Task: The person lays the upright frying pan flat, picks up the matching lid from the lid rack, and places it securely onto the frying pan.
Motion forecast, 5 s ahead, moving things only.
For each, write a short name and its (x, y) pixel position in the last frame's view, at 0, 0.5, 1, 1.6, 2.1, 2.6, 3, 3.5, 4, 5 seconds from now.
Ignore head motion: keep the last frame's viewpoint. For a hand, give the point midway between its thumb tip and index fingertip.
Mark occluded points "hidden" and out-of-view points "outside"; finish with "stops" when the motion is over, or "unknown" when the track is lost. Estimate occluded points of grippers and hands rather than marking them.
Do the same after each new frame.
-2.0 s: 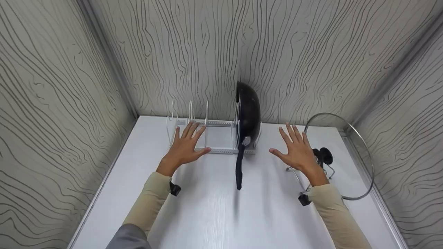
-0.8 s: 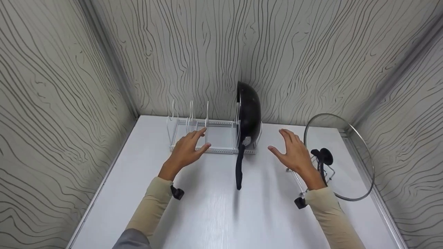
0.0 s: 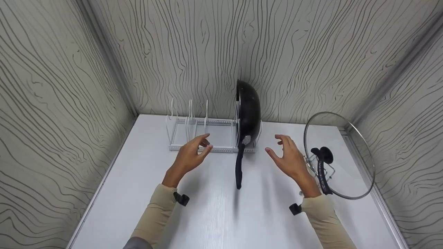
left hand: (216, 146) (219, 151) (223, 154) (227, 155) (232, 155) (236, 157) (239, 158) (243, 158) (247, 157) (250, 157)
right hand: (276, 148) (271, 151) (267, 154) (259, 160) (254, 164) (248, 167) (244, 170) (241, 171) (238, 172) (236, 177)

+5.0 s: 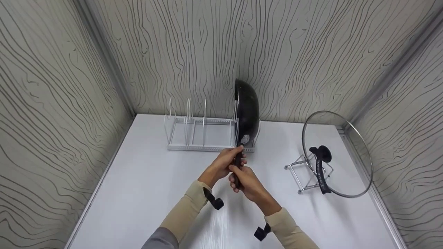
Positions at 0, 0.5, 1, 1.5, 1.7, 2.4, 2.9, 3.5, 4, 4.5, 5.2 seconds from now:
black frying pan: (246, 113) (246, 114) (246, 114) (246, 114) (246, 114) (246, 113) (246, 113) (246, 111) (246, 110) (246, 110) (247, 104)

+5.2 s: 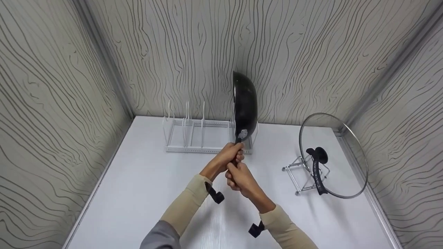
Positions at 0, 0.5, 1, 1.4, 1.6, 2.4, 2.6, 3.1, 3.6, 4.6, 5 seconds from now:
black frying pan: (245, 107) (245, 105) (246, 103) (246, 102) (247, 101) (247, 98) (247, 97) (248, 95) (249, 93) (252, 89) (252, 87)
left hand: (247, 155) (247, 155) (247, 154) (248, 153) (248, 152) (247, 151) (247, 150) (248, 149) (249, 148) stops

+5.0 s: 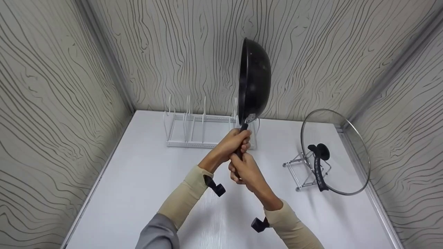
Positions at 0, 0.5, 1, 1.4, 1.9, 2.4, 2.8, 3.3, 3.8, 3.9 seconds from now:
black frying pan: (254, 82) (254, 80) (254, 79) (253, 79) (251, 80) (248, 83) (246, 84) (242, 85) (241, 88) (240, 89)

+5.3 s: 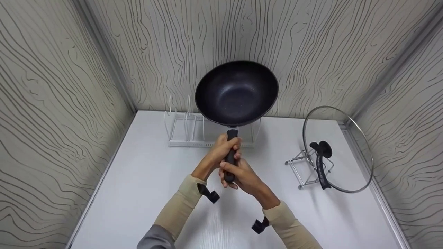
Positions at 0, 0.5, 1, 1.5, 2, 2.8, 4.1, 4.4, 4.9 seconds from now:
black frying pan: (237, 95) (237, 96) (238, 97) (237, 98) (236, 100) (238, 104) (245, 112) stops
left hand: (245, 149) (243, 151) (241, 152) (237, 153) (233, 153) (227, 157) (222, 163) stops
right hand: (227, 173) (225, 173) (227, 174) (236, 162) (262, 135) (286, 116) (285, 113) (287, 120) (290, 122)

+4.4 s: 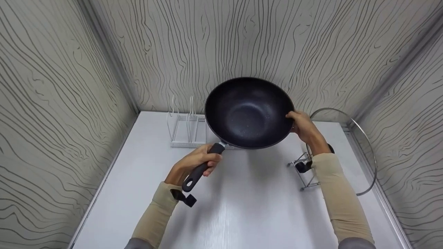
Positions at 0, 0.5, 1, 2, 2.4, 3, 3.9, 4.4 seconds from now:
black frying pan: (249, 114) (250, 115) (251, 117) (253, 119) (253, 119) (252, 120) (251, 122) (252, 128)
left hand: (225, 164) (224, 164) (223, 163) (215, 161) (212, 159) (206, 159) (203, 160) (202, 161)
right hand: (290, 122) (292, 124) (293, 127) (295, 131) (294, 133) (293, 135) (289, 136) (292, 132)

